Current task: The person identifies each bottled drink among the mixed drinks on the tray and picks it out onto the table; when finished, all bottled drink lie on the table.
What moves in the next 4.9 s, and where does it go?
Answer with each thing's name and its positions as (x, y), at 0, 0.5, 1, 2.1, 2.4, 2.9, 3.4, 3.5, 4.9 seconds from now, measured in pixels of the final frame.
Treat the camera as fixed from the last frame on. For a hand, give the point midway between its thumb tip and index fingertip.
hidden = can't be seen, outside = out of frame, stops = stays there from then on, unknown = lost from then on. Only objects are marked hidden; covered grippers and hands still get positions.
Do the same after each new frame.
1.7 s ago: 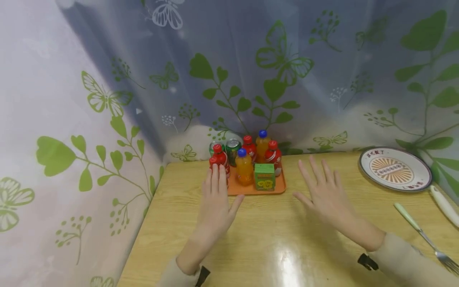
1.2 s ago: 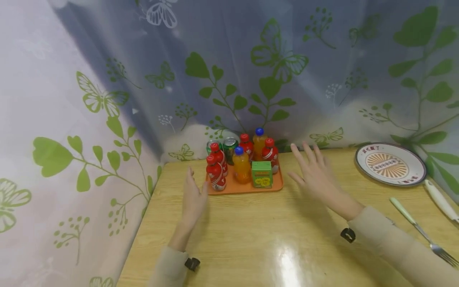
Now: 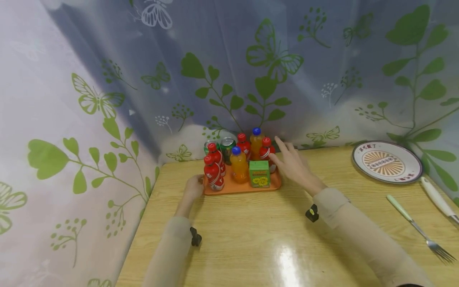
red bottle with red cap: (268, 155) (268, 155) (267, 155) (270, 150) (272, 148) (280, 144) (289, 141) (289, 141) (293, 145)
right hand: (271, 145) (267, 144) (266, 144) (269, 139) (271, 138) (279, 133) (287, 130) (288, 130) (290, 134)

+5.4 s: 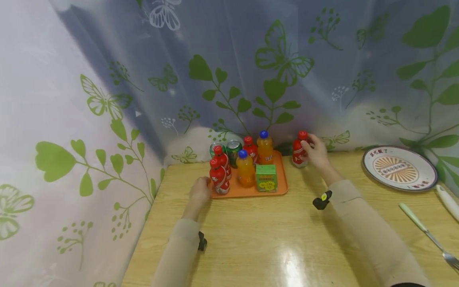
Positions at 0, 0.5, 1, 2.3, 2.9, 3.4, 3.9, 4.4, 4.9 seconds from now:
orange drink bottle with blue cap: (265, 148) (265, 148) (265, 148) (265, 148) (265, 148) (265, 148) (268, 147) (269, 145) (273, 142)
right hand: (299, 138) (300, 139) (304, 132) (264, 139) (263, 140) (264, 141) (266, 139) (267, 136) (271, 134)

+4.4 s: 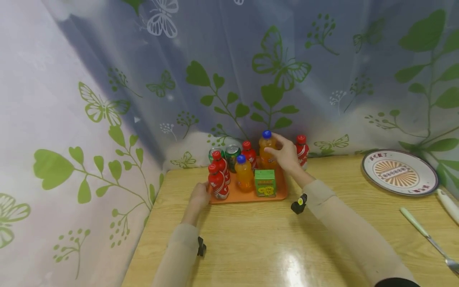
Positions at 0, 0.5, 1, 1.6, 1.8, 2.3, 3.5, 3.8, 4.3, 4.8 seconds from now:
orange drink bottle with blue cap: (268, 149) (272, 147) (275, 145) (287, 145) (293, 147) (310, 147) (322, 151) stops
right hand: (265, 140) (270, 138) (274, 136) (286, 136) (292, 136) (307, 137) (320, 141) stops

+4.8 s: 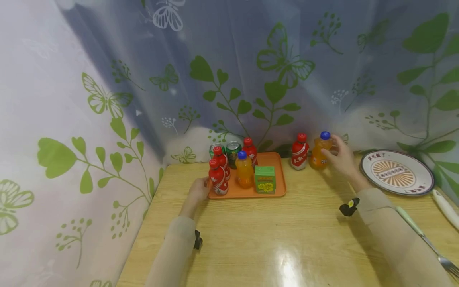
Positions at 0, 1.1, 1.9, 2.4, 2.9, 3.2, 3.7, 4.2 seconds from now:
orange drink bottle with blue cap: (245, 170) (245, 170) (245, 170) (244, 170) (243, 170) (239, 166) (241, 158) (244, 152)
right hand: (321, 141) (260, 150) (242, 160) (242, 161) (240, 161) (237, 158) (239, 149) (243, 142)

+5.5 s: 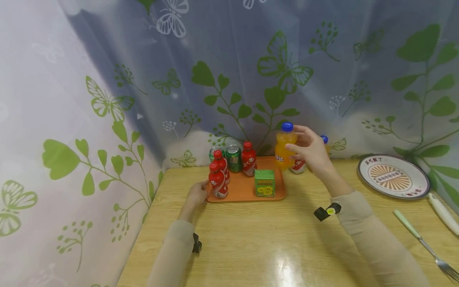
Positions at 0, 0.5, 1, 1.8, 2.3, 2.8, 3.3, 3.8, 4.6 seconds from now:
orange drink bottle with blue cap: (285, 146) (306, 147) (327, 152) (344, 153) stops
right hand: (285, 136) (305, 137) (324, 141) (339, 142) (341, 144) (342, 146) (344, 145) (335, 130) (257, 146)

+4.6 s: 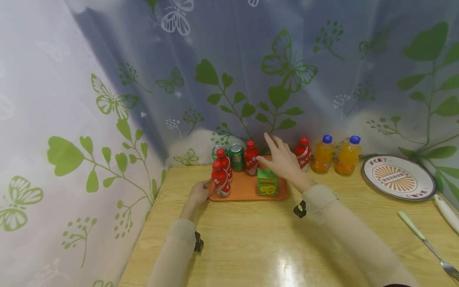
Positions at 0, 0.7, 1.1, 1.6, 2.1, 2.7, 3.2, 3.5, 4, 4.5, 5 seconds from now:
red bottle with red cap: (251, 158) (251, 158) (252, 158) (252, 158) (254, 152) (258, 147) (266, 144) (269, 143) (280, 143) (296, 149) (305, 158)
right hand: (260, 145) (250, 150) (250, 152) (251, 152) (252, 146) (258, 142) (265, 139) (268, 137) (279, 138) (294, 143) (304, 152)

